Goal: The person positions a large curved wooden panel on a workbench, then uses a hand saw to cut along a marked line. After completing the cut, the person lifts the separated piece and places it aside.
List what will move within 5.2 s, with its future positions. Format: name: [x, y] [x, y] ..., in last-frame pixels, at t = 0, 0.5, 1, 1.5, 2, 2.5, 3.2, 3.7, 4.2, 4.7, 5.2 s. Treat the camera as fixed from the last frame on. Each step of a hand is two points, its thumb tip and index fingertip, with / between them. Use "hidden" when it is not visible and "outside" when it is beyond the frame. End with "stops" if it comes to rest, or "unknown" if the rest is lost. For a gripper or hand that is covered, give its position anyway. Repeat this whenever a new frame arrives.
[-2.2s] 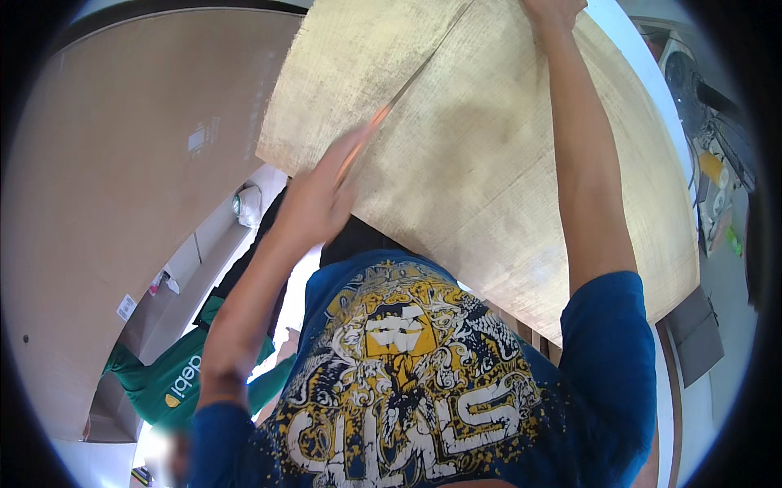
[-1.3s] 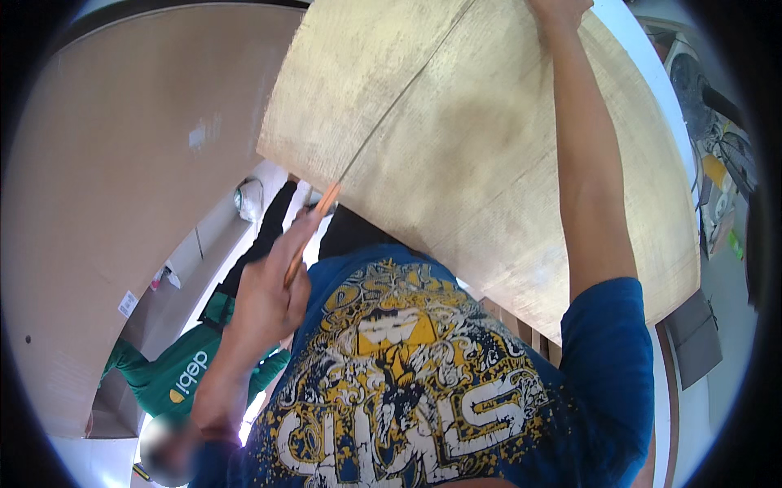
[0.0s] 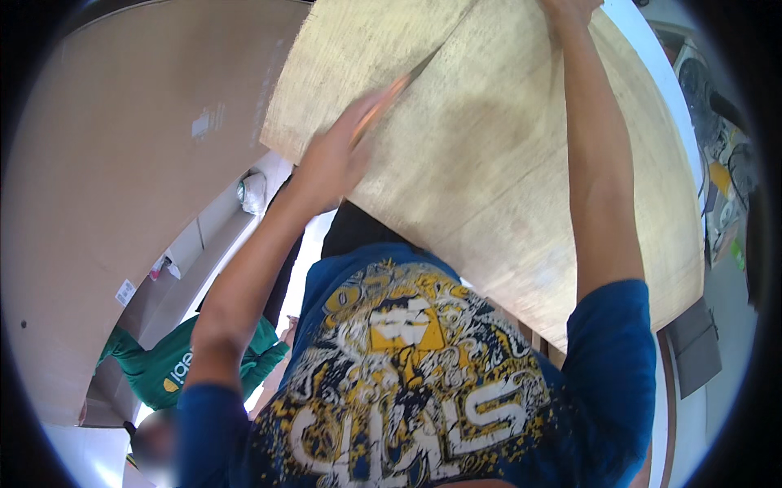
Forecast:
hand saw with orange handle: [404, 81] [327, 189] [341, 163] [398, 92] [428, 59] [392, 106] [413, 73] [385, 111] [319, 207] [326, 199] [418, 72]
left hand: [364, 148]/[382, 100] [293, 254]/[307, 208] [305, 232]/[319, 186] [360, 161]/[379, 111] [391, 117]/[406, 74] [351, 181]/[365, 135] [379, 139]/[392, 94] [347, 179]/[361, 129] [287, 268]/[301, 223] [297, 255]/[309, 209] [390, 127]/[395, 85]

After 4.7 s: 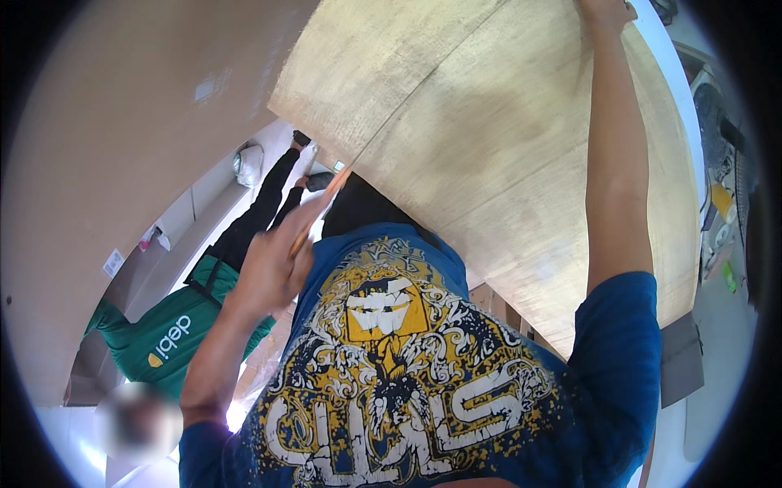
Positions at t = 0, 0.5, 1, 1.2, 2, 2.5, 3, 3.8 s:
hand saw with orange handle: [346, 173] [449, 53] [449, 53] [395, 114] [330, 185] [325, 194] [406, 95] [331, 178]
left hand: [309, 232]/[328, 182] [414, 105]/[424, 63] [432, 86]/[439, 58] [370, 167]/[381, 126] [308, 235]/[316, 198] [308, 241]/[319, 199] [376, 152]/[390, 110] [299, 241]/[315, 193]

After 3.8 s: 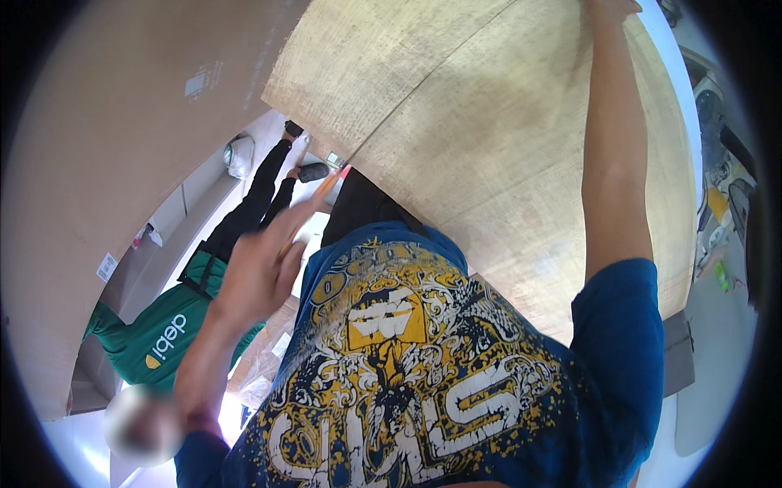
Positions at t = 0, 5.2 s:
hand saw with orange handle: [335, 178] [246, 221]
left hand: [300, 244]/[318, 195] [219, 278]/[228, 233]

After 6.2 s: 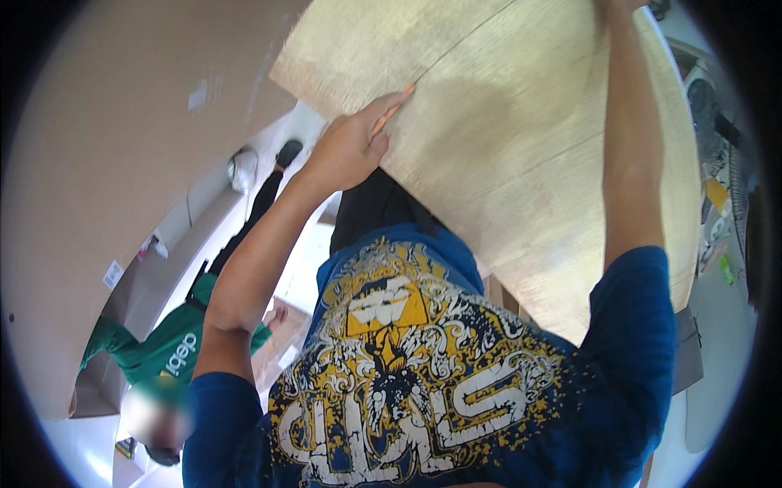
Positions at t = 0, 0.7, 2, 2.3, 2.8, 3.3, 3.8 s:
hand saw with orange handle: [409, 90] [414, 86] [397, 104] [376, 118] [335, 163] [345, 157] [362, 134]
left hand: [381, 140]/[398, 102] [393, 120]/[404, 92] [358, 151]/[379, 113] [335, 162]/[358, 123] [294, 212]/[325, 165] [297, 212]/[328, 169] [328, 185]/[350, 142]
right hand: outside [506, 74]/[535, 57] [527, 64]/[562, 50] [527, 64]/[562, 50] unknown

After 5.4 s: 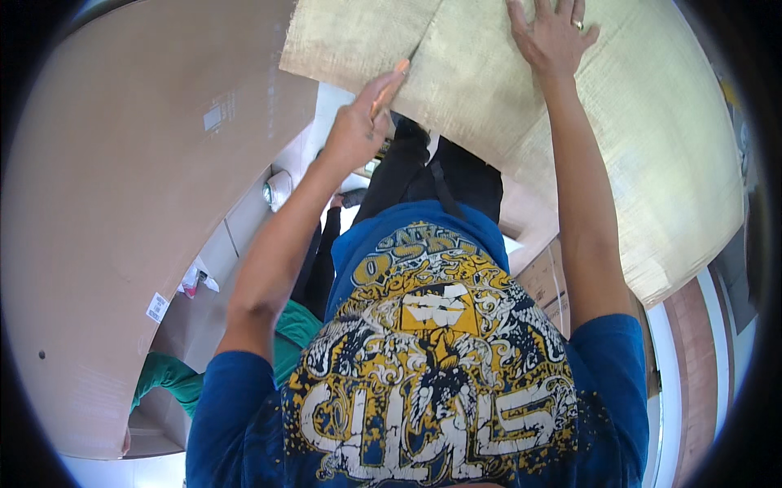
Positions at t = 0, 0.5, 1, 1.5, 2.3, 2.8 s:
hand saw with orange handle: [404, 65] [397, 75] [362, 140] [332, 184] [392, 90] [403, 78]
left hand: [385, 121]/[392, 82] [364, 149]/[374, 107] [339, 190]/[351, 144] [315, 240]/[324, 189] [364, 153]/[369, 116] [395, 111]/[402, 71]
right hand: [514, 1]/outside outside [520, 3]/outside [523, 6]/outside outside outside

